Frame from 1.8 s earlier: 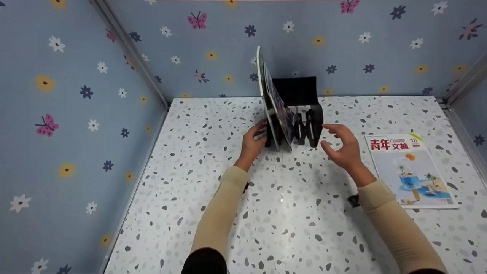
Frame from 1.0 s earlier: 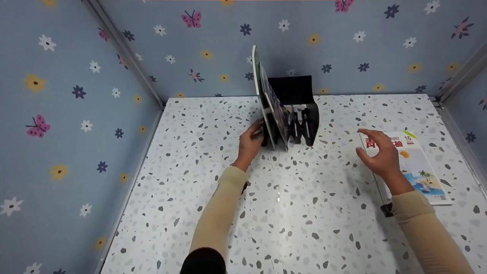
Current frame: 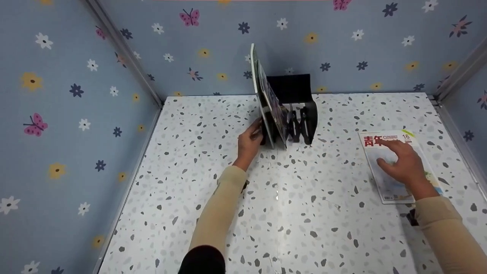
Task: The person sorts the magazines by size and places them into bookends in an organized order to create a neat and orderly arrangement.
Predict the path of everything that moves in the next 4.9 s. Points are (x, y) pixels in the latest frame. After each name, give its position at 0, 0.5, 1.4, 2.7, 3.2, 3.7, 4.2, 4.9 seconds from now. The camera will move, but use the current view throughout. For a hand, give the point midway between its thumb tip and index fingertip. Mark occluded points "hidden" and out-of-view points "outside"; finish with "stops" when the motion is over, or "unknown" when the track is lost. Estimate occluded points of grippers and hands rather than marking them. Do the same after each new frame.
right hand: (371, 147) (365, 158) (362, 160) (361, 158) (362, 158) stops

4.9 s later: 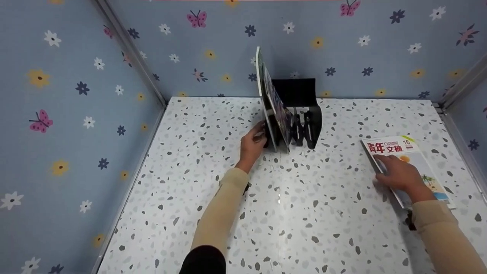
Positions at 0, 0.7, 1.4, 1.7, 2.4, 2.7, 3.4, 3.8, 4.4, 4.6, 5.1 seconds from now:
magazine with white cover and red Chinese title: (408, 171) (408, 171) (409, 171) (410, 171) (412, 172) (412, 172) (413, 171) (414, 170) (408, 164) (404, 161) (393, 154)
right hand: (369, 162) (368, 163) (370, 162) (371, 162) (374, 160) (373, 161) (379, 157) (384, 155) (385, 149) (386, 147) (390, 141)

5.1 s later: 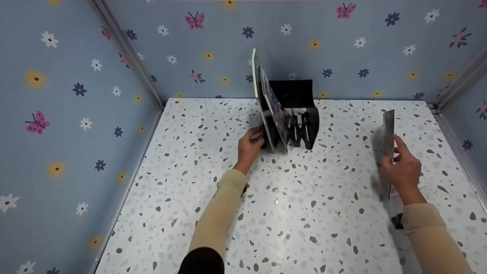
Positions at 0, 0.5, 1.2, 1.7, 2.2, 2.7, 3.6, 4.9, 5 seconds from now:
magazine with white cover and red Chinese title: (390, 154) (387, 139) (372, 121) (355, 104) (358, 73) (346, 65) (330, 79) (324, 93) (322, 94)
right hand: (386, 141) (385, 133) (376, 120) (368, 106) (368, 87) (354, 80) (334, 87) (326, 101) (325, 102)

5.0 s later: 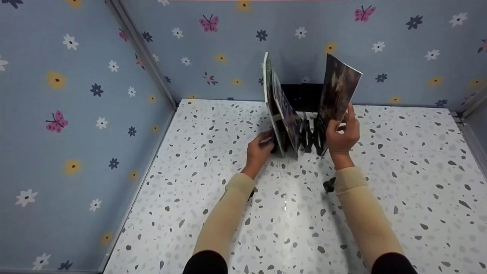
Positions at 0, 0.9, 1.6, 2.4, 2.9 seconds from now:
magazine with white cover and red Chinese title: (336, 100) (326, 106) (329, 107) (325, 105) hidden
right hand: (339, 109) (334, 116) (335, 119) (326, 122) unknown

